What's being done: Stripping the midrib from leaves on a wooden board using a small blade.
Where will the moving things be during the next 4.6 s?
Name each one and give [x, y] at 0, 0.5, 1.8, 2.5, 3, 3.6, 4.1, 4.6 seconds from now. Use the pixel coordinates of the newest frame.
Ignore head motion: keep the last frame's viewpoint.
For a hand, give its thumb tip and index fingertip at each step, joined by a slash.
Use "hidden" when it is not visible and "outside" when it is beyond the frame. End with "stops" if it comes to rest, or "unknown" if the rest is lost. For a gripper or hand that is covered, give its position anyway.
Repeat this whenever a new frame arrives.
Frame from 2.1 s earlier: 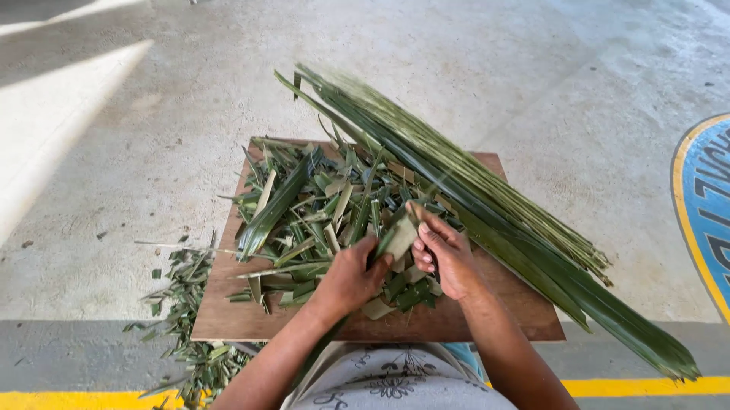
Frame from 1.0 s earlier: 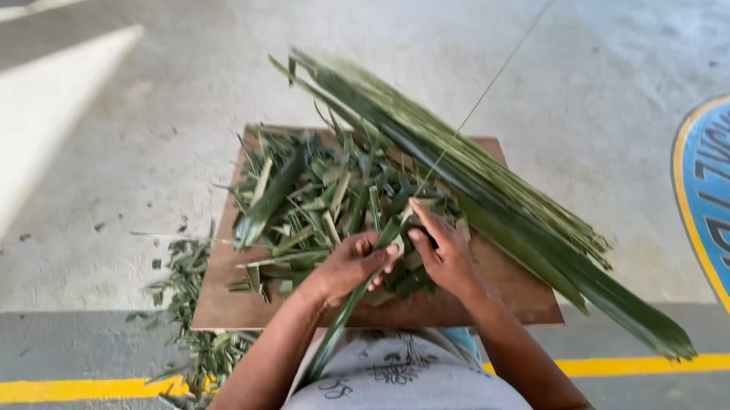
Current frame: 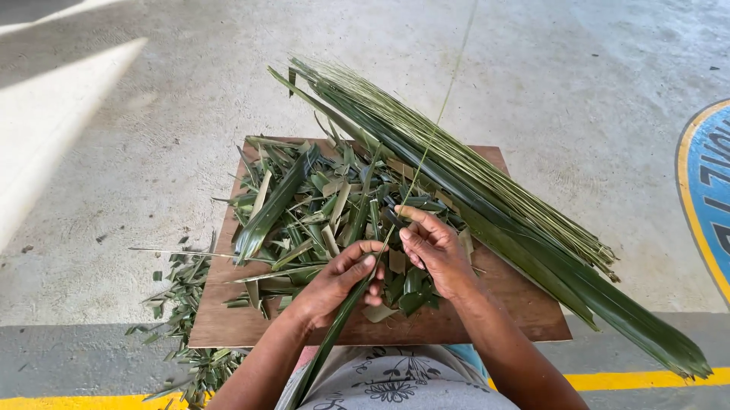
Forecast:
green palm leaf with long thin midrib: [370, 271] [375, 271] [378, 287] [373, 286] [374, 284] [373, 291] [369, 291] [374, 301]
small dark blade: [395, 214] [390, 248] [427, 223] [446, 227] [395, 252] [408, 234] [384, 271] [448, 224]
left hand: [371, 259]/[386, 253] [381, 263]/[387, 273] [382, 286]/[384, 298] [377, 280]/[381, 293] [382, 279]/[385, 269] [382, 284]/[384, 290] [372, 275]/[375, 283] [379, 291]/[380, 298]
right hand: [404, 233]/[397, 210] [399, 256]/[388, 239] [426, 235]/[418, 221] [438, 226]/[429, 205] [404, 261]/[394, 249] [414, 248]/[406, 234] [394, 277]/[381, 254] [448, 218]/[440, 207]

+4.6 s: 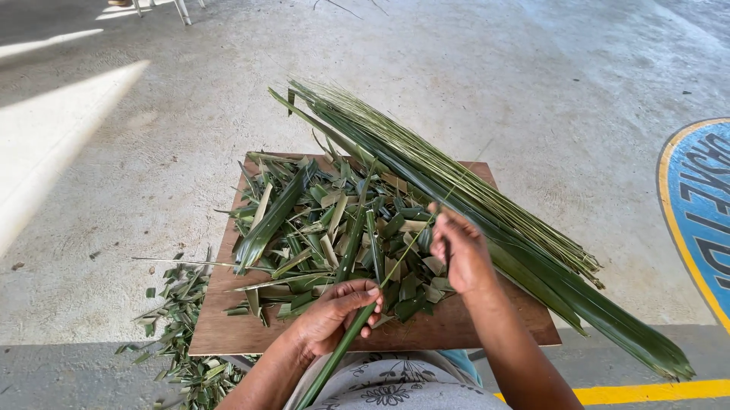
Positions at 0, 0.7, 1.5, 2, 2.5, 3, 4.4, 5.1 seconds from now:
green palm leaf with long thin midrib: [372, 302] [374, 276] [376, 260] [376, 257] [376, 261] [370, 261] [376, 264] [374, 256]
small dark blade: [440, 230] [419, 248] [426, 243] [418, 238] [396, 246] [429, 235] hidden hidden
left hand: [377, 292]/[378, 299] [385, 295]/[370, 271] [363, 299]/[373, 281] [373, 274]/[364, 254] [365, 280]/[369, 273] [359, 273]/[353, 272] [386, 277]/[384, 252] [387, 262]/[380, 238]
right hand: [441, 224]/[432, 215] [420, 249]/[411, 231] [426, 239]/[419, 226] [419, 238]/[410, 227] [400, 255]/[392, 236] [428, 239]/[422, 217] [408, 254]/[411, 213] [404, 239]/[389, 227]

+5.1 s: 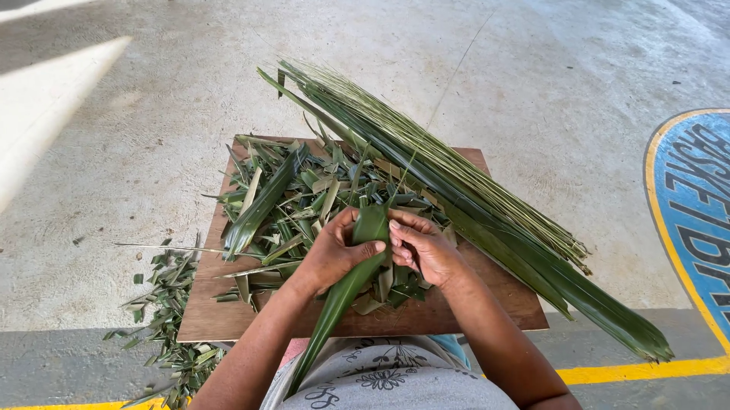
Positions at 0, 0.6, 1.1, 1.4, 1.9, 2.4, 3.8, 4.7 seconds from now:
green palm leaf with long thin midrib: [367, 241] [372, 224] [376, 223] [382, 220] [370, 185] [390, 205] [380, 189] [385, 204]
small dark blade: hidden hidden hidden hidden [416, 188] [428, 199] [382, 203] hidden
left hand: [381, 248]/[373, 223] [379, 249]/[378, 240] [383, 245]/[383, 240] [391, 245]/[389, 241] [390, 206]/[378, 191] [369, 191]/[387, 205] [378, 201]/[377, 199] [383, 215]/[379, 226]
right hand: [398, 225]/[383, 213] [397, 249]/[382, 236] [393, 234]/[397, 195] [416, 193]/[412, 170] [425, 191]/[394, 182] [411, 201]/[402, 201] [390, 209]/[377, 208] [410, 194]/[410, 167]

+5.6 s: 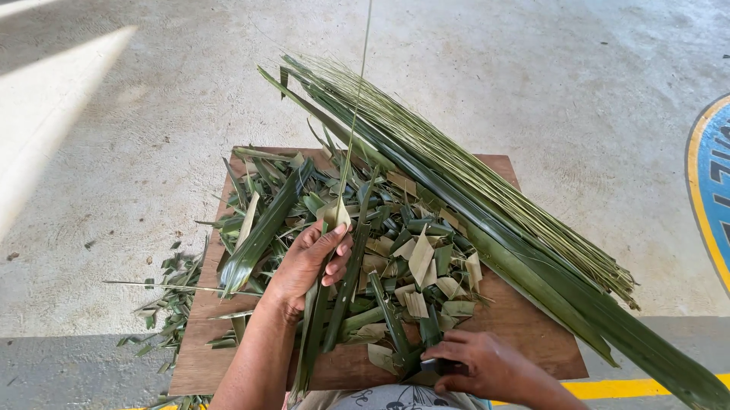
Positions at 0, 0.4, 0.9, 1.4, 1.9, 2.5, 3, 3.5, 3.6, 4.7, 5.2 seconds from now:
green palm leaf with long thin midrib: [334, 222] [336, 223] [351, 230] [379, 221] [382, 221] [389, 231] [382, 242] [374, 246] [374, 246] [374, 254] [380, 265]
small dark blade: [439, 366] [427, 298] [410, 211] hidden hidden hidden hidden [433, 193] [440, 190] [393, 230] [460, 199]
left hand: [341, 228]/[346, 232] [341, 226]/[347, 234] [362, 233]/[365, 232] [376, 231]/[365, 230] [382, 229]/[375, 233] [391, 242]/[388, 248] [387, 249]/[386, 259] [376, 256]/[374, 266] [376, 257]/[372, 268] [375, 263]/[377, 272] [377, 277]/[381, 282]
right hand: [436, 390]/[426, 358] [416, 336]/[413, 317] [413, 225]/[395, 211] [408, 223]/[394, 202] [401, 245]/[386, 239] [404, 240]/[403, 195] [406, 236]/[399, 205] [430, 211]/[427, 192] [442, 205]/[443, 185] [404, 241]/[391, 221] [461, 199]/[454, 181]

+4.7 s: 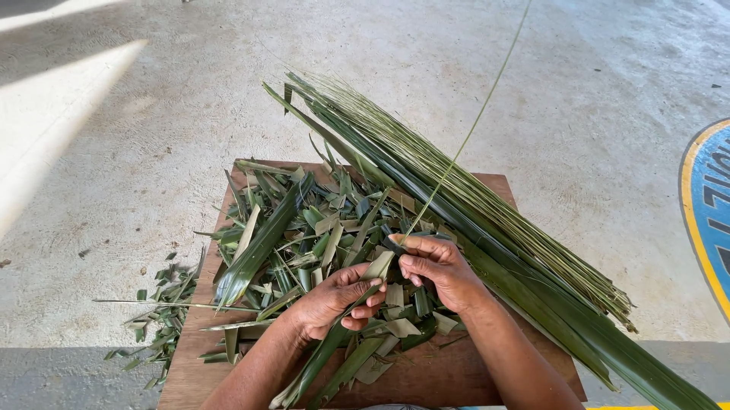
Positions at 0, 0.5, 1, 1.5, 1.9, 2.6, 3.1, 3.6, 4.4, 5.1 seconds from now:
green palm leaf with long thin midrib: [376, 271] [382, 282] [376, 274] [363, 289] [371, 283] [378, 272] [378, 275] [380, 277] [367, 282] [374, 288]
small dark blade: [396, 247] [463, 219] [395, 256] [415, 244] [402, 245] [403, 245] [400, 249] [414, 243] [413, 248] [470, 220]
left hand: [377, 280]/[379, 289] [379, 294]/[383, 299] [373, 286]/[378, 293] [374, 291]/[381, 293] [375, 276]/[389, 264] [390, 286]/[390, 270] [381, 279]/[389, 283] [383, 289]/[384, 291] [371, 281]/[378, 287] [383, 296]/[385, 304]
right hand: [407, 258]/[393, 238] [463, 218]/[457, 200] [409, 265]/[395, 246] [424, 260]/[407, 227] [411, 257]/[400, 241] [410, 254]/[399, 234] [407, 260]/[395, 241] [423, 251]/[412, 231] [421, 263]/[408, 227] [464, 222]/[461, 204]

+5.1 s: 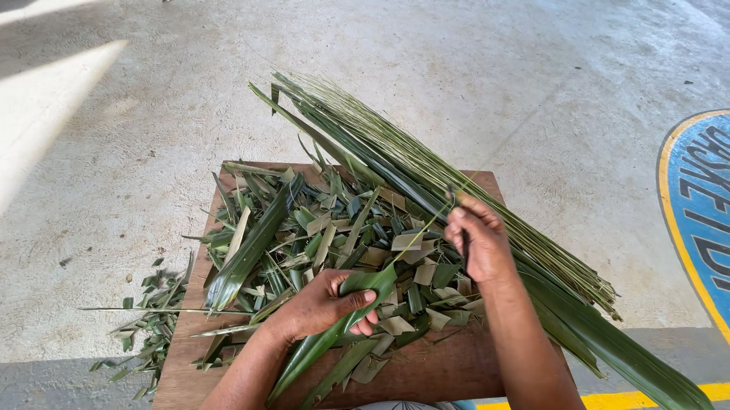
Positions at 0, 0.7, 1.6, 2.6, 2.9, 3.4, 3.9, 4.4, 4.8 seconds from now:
green palm leaf with long thin midrib: [365, 287] [367, 282] [363, 255] [360, 261] [361, 280] [362, 267] [380, 270] [341, 229] [327, 222]
small dark blade: [457, 216] [484, 222] [390, 247] [373, 250] [383, 258] [398, 271] [422, 250] hidden hidden
left hand: [374, 295]/[376, 302] [374, 292]/[377, 296] [367, 271]/[369, 262] [364, 271]/[371, 258] [370, 289]/[374, 281] [369, 275]/[372, 258] [371, 289]/[378, 288] [346, 255]/[351, 252] [325, 244]/[330, 238]
right hand: [452, 219]/[449, 201] [475, 204]/[473, 191] [398, 252]/[381, 229] [388, 262]/[389, 214] [412, 244]/[408, 212] [383, 282]/[384, 275] [398, 262]/[396, 258] [399, 259]/[402, 264] [427, 248]/[416, 241]

